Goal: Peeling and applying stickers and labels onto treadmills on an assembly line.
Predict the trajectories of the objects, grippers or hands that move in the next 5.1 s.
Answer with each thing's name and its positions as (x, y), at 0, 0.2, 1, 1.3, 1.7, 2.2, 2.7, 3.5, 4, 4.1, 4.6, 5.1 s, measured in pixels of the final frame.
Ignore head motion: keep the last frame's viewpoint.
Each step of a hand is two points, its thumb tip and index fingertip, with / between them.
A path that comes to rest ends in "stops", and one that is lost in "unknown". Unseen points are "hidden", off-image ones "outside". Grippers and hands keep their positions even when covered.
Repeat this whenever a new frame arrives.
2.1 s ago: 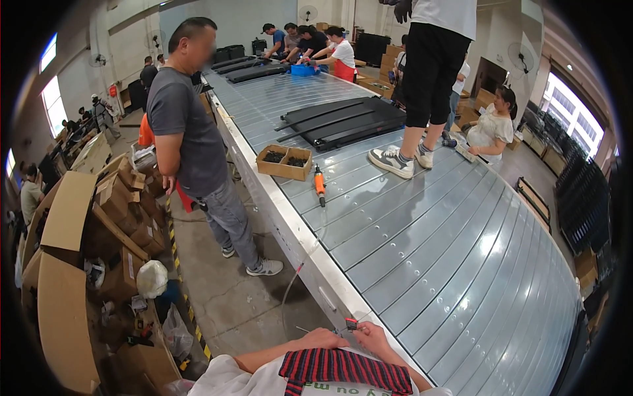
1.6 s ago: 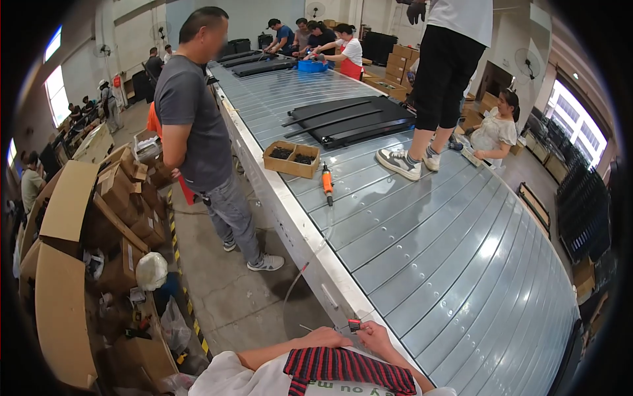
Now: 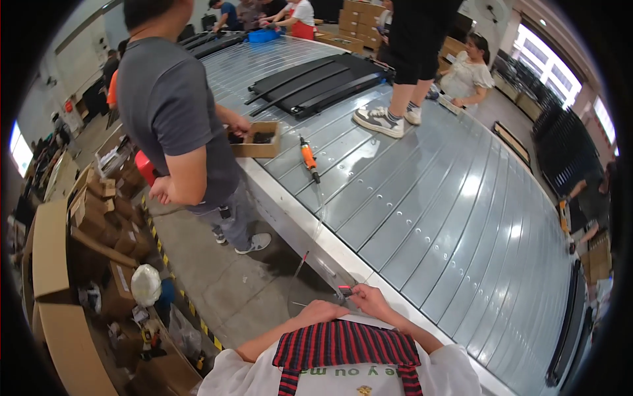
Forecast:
white sheet of red, black and blue stickers: (302, 305) (357, 315) (374, 348) (374, 359) (365, 357) (322, 332) (330, 322) outside outside outside (514, 378) (527, 366)
small red and black sticker: (345, 291) (343, 290) (366, 316) (371, 331) (367, 330) (317, 308) (375, 301) outside outside outside hidden hidden
left hand: (342, 325)/(350, 317) (342, 329)/(351, 320) (356, 350)/(366, 345) (359, 360)/(369, 356) (348, 355)/(358, 354) (304, 334)/(316, 330) (308, 309)/(311, 306) outside/(435, 394) (488, 395)/(491, 395) (498, 393)/(499, 393) (510, 375)/(510, 371) (541, 315)/(542, 310)
right hand: (353, 298)/(354, 292) (349, 300)/(351, 294) (365, 325)/(370, 322) (370, 341)/(373, 338) (364, 342)/(369, 339) (320, 318)/(324, 315) (361, 322)/(372, 308) outside outside outside (520, 382)/(526, 374) (528, 377)/(530, 374)

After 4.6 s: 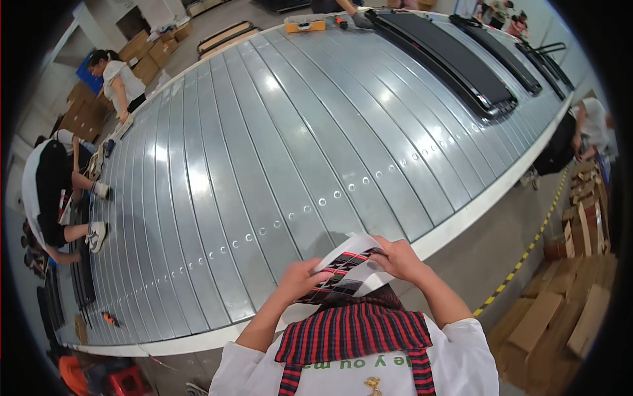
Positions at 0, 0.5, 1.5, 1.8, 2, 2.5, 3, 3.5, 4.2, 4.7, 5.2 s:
white sheet of red, black and blue stickers: (346, 270) (393, 186) (388, 193) (388, 192) (390, 191) (392, 188) (384, 181) (353, 280) (378, 375) outside outside
small red and black sticker: hidden hidden hidden hidden hidden hidden hidden hidden (370, 364) outside outside
left hand: (329, 278)/(329, 267) (319, 124)/(314, 120) (319, 107)/(317, 107) (318, 106)/(317, 108) (314, 102)/(315, 105) (315, 211)/(312, 211) (338, 260)/(338, 254) (325, 338)/(321, 332) (378, 390)/(382, 387) outside outside
right hand: (373, 259)/(367, 237) (421, 188)/(422, 178) (419, 196)/(420, 193) (419, 195)/(420, 192) (421, 195)/(421, 192) (420, 189)/(422, 180) (413, 173)/(412, 169) (389, 273)/(370, 262) (395, 349)/(378, 361) outside outside

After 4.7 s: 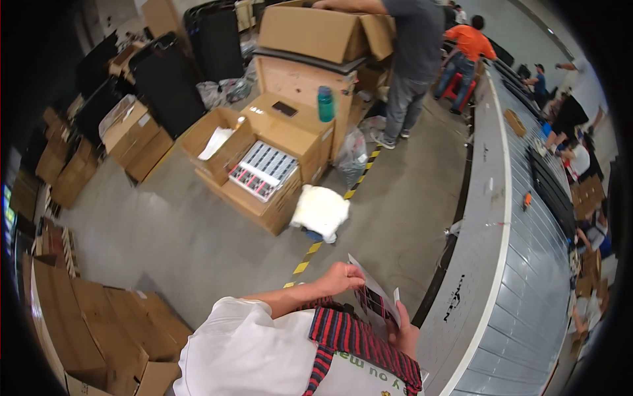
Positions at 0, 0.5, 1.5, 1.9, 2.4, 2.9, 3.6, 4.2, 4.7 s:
white sheet of red, black and blue stickers: (374, 295) (319, 254) (303, 193) (351, 221) (386, 273) (428, 228) (461, 219) (476, 212) (476, 185)
small red and black sticker: (397, 295) (341, 242) (326, 189) (376, 222) (406, 271) (454, 228) (497, 232) (496, 238) (496, 194)
left hand: (363, 282)/(363, 282) (299, 227)/(299, 228) (269, 215)/(273, 216) (320, 207)/(334, 185) (378, 262)/(385, 264) (418, 225)/(424, 228) (455, 206)/(459, 211) (471, 200)/(473, 202) (472, 175)/(474, 180)
right hand: (388, 324)/(398, 304) (344, 272)/(345, 248) (318, 215)/(329, 196) (365, 251)/(380, 230) (388, 299)/(406, 277) (437, 247)/(452, 233) (486, 237)/(492, 237) (494, 240)/(494, 242) (494, 197)/(496, 199)

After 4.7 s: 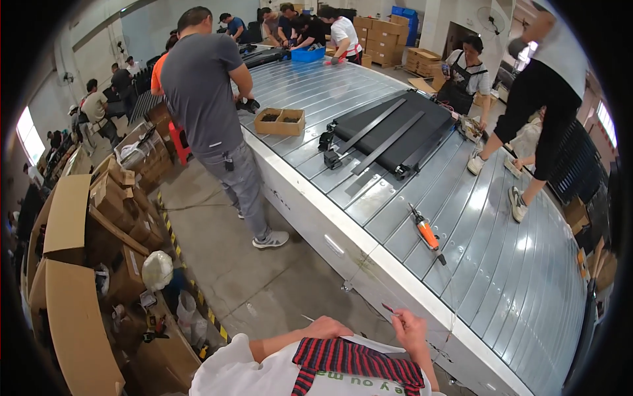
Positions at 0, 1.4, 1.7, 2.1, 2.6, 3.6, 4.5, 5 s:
white sheet of red, black and blue stickers: (362, 342) (330, 350) (362, 349) (371, 351) (384, 353) (410, 371) (363, 369) (373, 387)
small red and black sticker: (388, 309) (370, 311) (381, 311) (388, 321) (396, 332) (430, 346) (397, 360) (409, 368)
left hand: (344, 340)/(351, 337) (353, 359)/(346, 353) (356, 358)/(354, 352) (362, 358)/(367, 350) (373, 359)/(380, 351) (397, 370)/(406, 363) (356, 376)/(366, 373) (361, 383)/(372, 382)
right hand: (393, 319)/(397, 315) (381, 322)/(382, 316) (387, 322)/(386, 315) (392, 334)/(393, 325) (397, 345)/(401, 334) (426, 360)/(433, 353) (395, 372)/(402, 365) (409, 382)/(415, 376)

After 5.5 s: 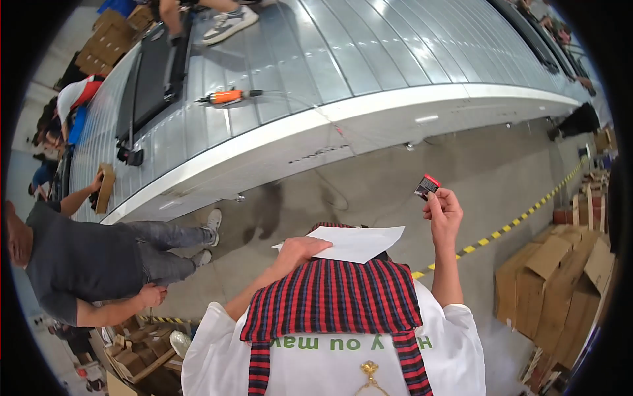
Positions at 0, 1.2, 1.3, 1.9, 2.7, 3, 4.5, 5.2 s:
white sheet of red, black and blue stickers: (346, 243) (350, 168) (353, 161) (373, 112) (358, 97) (357, 99) (343, 99) (355, 108)
small red and black sticker: (427, 187) (365, 82) (366, 80) (370, 37) (349, 71) (346, 72) (331, 85) (297, 39)
left hand: (324, 262)/(329, 247) (336, 188)/(336, 174) (340, 182)/(340, 169) (363, 124)/(364, 120) (352, 117)/(349, 105) (353, 120)/(349, 106) (333, 116)/(334, 103) (351, 128)/(349, 114)
right hand: (430, 194)/(430, 194) (374, 101)/(372, 89) (375, 97)/(373, 86) (381, 49)/(376, 42) (351, 70)/(353, 72) (350, 70)/(352, 72) (343, 80)/(337, 84) (327, 40)/(309, 33)

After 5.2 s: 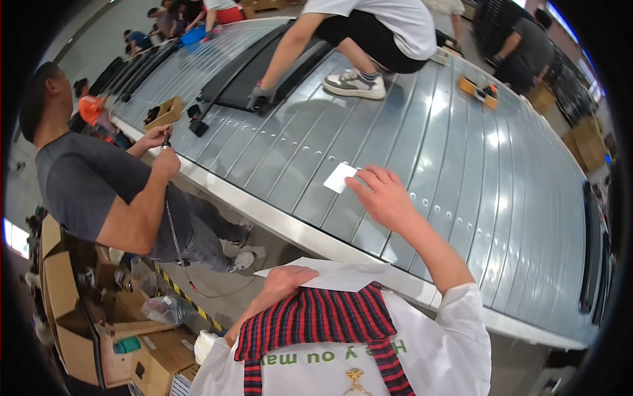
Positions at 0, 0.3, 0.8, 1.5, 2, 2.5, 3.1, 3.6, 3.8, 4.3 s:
white sheet of red, black and blue stickers: (326, 274) (322, 318) (329, 270) (465, 287) (478, 241) (472, 258) (454, 289) (442, 197) (484, 243) (476, 267)
small red and black sticker: (340, 177) (328, 229) hidden hidden hidden hidden (422, 229) hidden hidden hidden
left hand: (307, 286)/(317, 275) (300, 329)/(308, 318) (284, 274)/(300, 270) (444, 290)/(426, 289) (449, 247)/(443, 235) (440, 268)/(443, 258) (427, 283)/(438, 276) (426, 218)/(432, 204) (472, 239)/(465, 240) (464, 266)/(450, 267)
right hand: (367, 198)/(354, 181) (357, 242)/(339, 230) (361, 297)/(359, 290) (406, 277)/(402, 267) (425, 263)/(423, 249) (450, 245)/(446, 231) (431, 253)/(432, 232) unknown

